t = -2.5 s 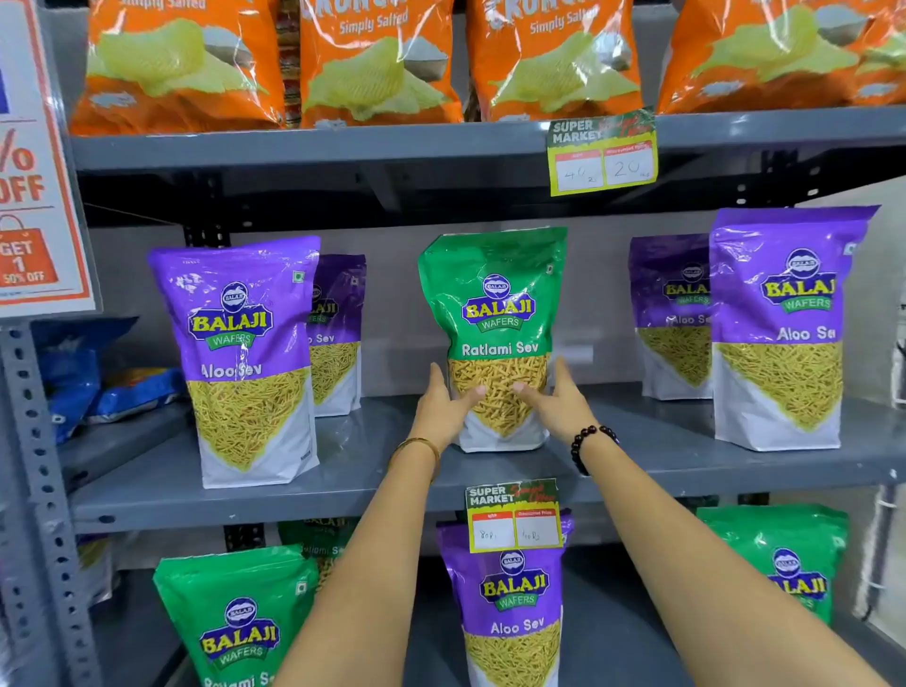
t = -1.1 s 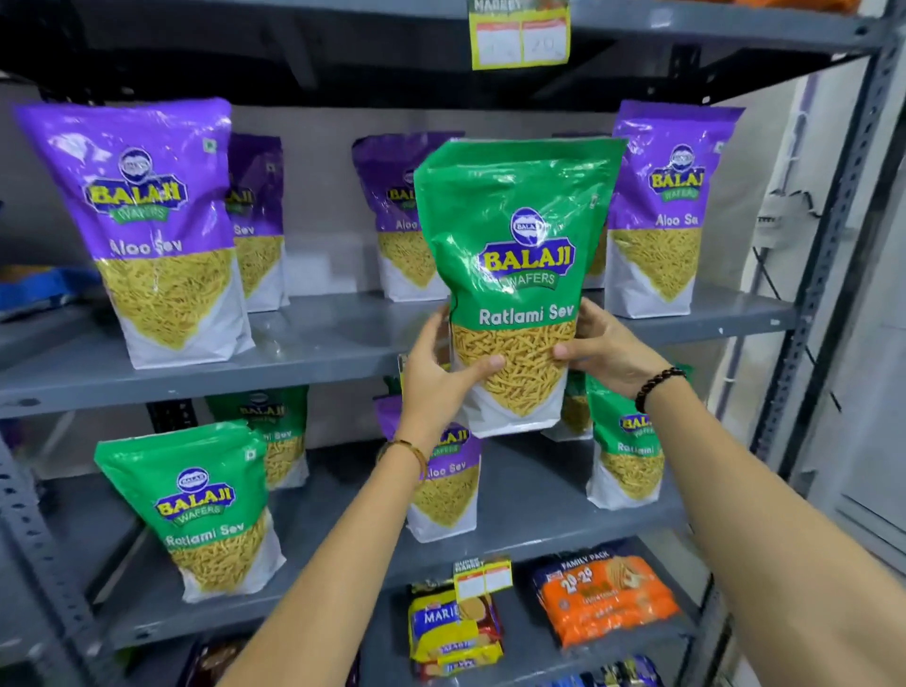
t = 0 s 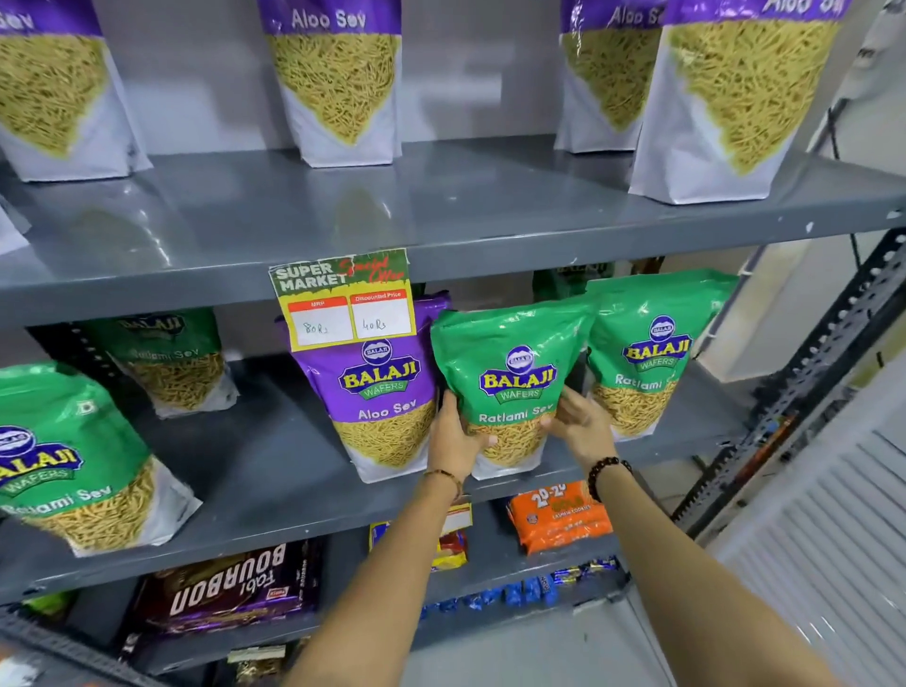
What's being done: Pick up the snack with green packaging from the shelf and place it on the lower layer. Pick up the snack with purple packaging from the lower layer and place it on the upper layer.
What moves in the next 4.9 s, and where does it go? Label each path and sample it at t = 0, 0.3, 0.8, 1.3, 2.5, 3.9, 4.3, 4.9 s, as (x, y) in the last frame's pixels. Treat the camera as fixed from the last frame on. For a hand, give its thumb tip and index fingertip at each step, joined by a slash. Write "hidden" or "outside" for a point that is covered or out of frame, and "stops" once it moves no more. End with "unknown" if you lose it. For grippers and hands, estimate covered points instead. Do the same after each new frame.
purple Balaji Aloo Sev bag: (378, 392) (378, 392) (378, 392) (369, 392) (63, 381) (291, 2) stops
left hand: (500, 440)/(469, 392) (477, 455)/(442, 413) (370, 472)/(337, 454) (364, 455)/(339, 428) (113, 505)/(26, 457) (292, 211)/(268, 168) stops
right hand: (541, 427)/(546, 389) (531, 442)/(554, 417) (420, 456)/(443, 440) (383, 450)/(410, 401) (176, 477)/(217, 379) (370, 217)/(383, 176) (373, 222)/(396, 174) (378, 216)/(409, 170)

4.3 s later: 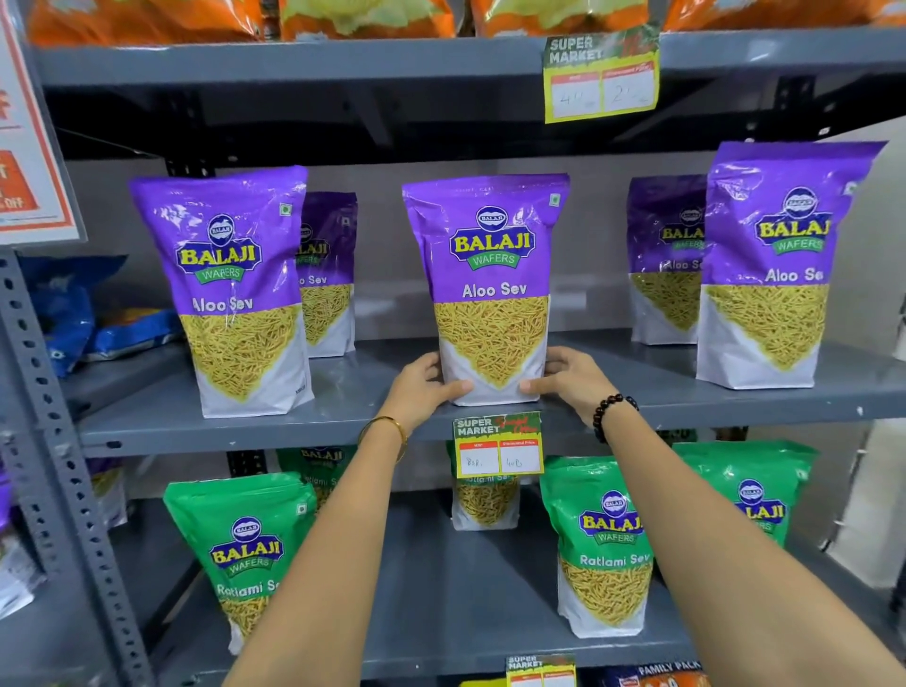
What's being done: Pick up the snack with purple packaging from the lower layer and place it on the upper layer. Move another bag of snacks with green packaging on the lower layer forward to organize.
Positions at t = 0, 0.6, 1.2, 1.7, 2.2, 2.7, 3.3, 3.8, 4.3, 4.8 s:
green Balaji Ratlami Sev bag: (604, 543) (604, 543) (604, 543) (604, 543) (604, 543) (604, 543) (604, 543) (494, 530) stops
purple Balaji Aloo Sev bag: (490, 288) (492, 288) (493, 288) (493, 288) (497, 372) stops
left hand: (471, 386)/(458, 360) (472, 386)/(458, 360) (472, 384)/(461, 359) (473, 386)/(461, 361) (464, 377)/(426, 345) (516, 575)/(477, 538) (573, 618)/(543, 581) (484, 622)/(464, 592) (476, 622)/(462, 602) (475, 624)/(459, 606)
right hand: (517, 394)/(527, 363) (520, 390)/(536, 362) (522, 391)/(537, 362) (522, 396)/(534, 364) (546, 372)/(575, 347) (612, 546)/(631, 515) (627, 611)/(628, 560) (523, 611)/(530, 572) (517, 625)/(527, 595) (520, 626)/(530, 598)

